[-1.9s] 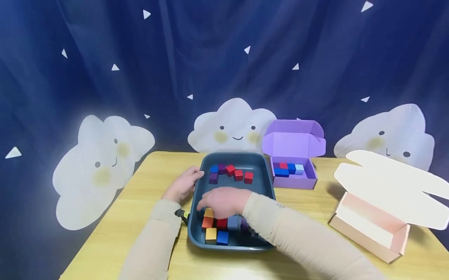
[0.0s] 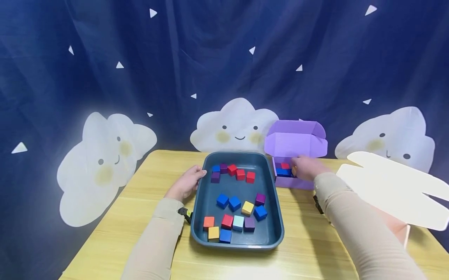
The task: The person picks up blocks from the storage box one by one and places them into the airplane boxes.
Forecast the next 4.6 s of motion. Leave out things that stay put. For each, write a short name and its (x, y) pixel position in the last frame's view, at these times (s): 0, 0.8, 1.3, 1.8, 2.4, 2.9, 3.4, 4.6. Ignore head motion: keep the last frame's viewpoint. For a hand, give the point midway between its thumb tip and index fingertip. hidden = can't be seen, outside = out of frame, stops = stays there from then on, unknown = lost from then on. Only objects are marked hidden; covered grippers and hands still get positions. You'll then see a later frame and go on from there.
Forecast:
purple block: (215, 177) (215, 177) (215, 177) (215, 177) (214, 182) (223, 180) (232, 178) hidden
right hand: (293, 171) (293, 166) (259, 154) (220, 175) (210, 186) (218, 195) (232, 181) unknown

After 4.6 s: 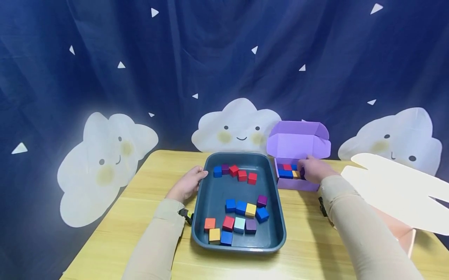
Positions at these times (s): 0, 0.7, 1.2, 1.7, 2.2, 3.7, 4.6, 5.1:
red block: (229, 223) (229, 223) (229, 223) (229, 223) (229, 223) (228, 224) (287, 160) (285, 172)

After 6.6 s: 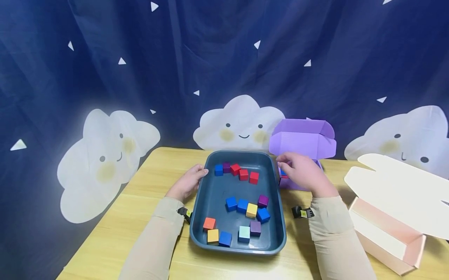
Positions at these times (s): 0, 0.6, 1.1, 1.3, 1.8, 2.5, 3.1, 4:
purple block: (263, 201) (263, 201) hidden hidden hidden hidden (248, 199) hidden
right hand: (278, 163) (244, 180) (231, 197) (230, 201) (228, 210) (242, 209) (246, 200) (294, 167)

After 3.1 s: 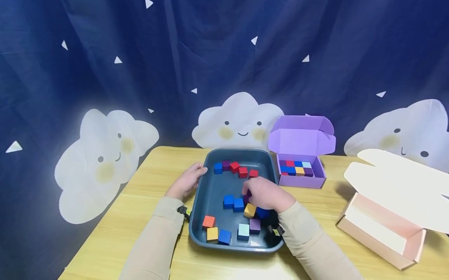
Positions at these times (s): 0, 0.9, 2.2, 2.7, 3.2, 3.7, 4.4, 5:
purple block: (248, 197) hidden hidden hidden (291, 176) stops
orange block: (208, 222) (208, 222) (208, 222) (208, 222) (208, 222) (208, 227) (231, 197) (297, 174)
right hand: (246, 198) (293, 164) (291, 160) (266, 165) (219, 197) (210, 232) (230, 202) (294, 172)

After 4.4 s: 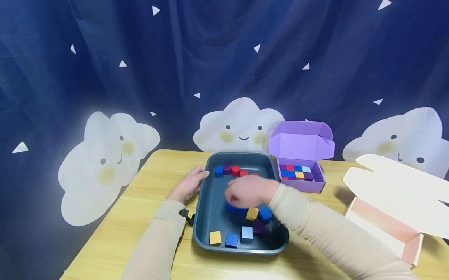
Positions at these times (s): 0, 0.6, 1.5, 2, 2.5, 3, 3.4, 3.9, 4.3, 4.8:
orange block: (234, 199) (297, 177) (301, 179) stops
blue block: (241, 211) (241, 211) (241, 211) (241, 211) (241, 211) (239, 212) (245, 197) (292, 178) (308, 175) (307, 177)
right hand: (232, 204) (295, 175) (295, 172) (261, 175) (234, 206) (237, 214) (244, 196) (288, 175) (307, 173) (305, 178)

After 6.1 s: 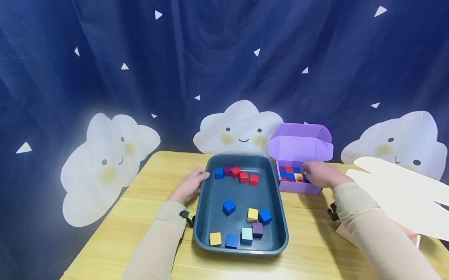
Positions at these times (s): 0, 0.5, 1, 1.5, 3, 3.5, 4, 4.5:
purple cardboard box: (300, 159) (300, 159) (310, 155) (312, 144) stops
pale pink cardboard box: (395, 209) (395, 209) (395, 209) (395, 209) (325, 190) (309, 186) (310, 182) (310, 182)
right hand: (302, 176) (285, 182) (294, 175) (325, 198) (305, 222) (296, 223) (263, 190) (244, 178)

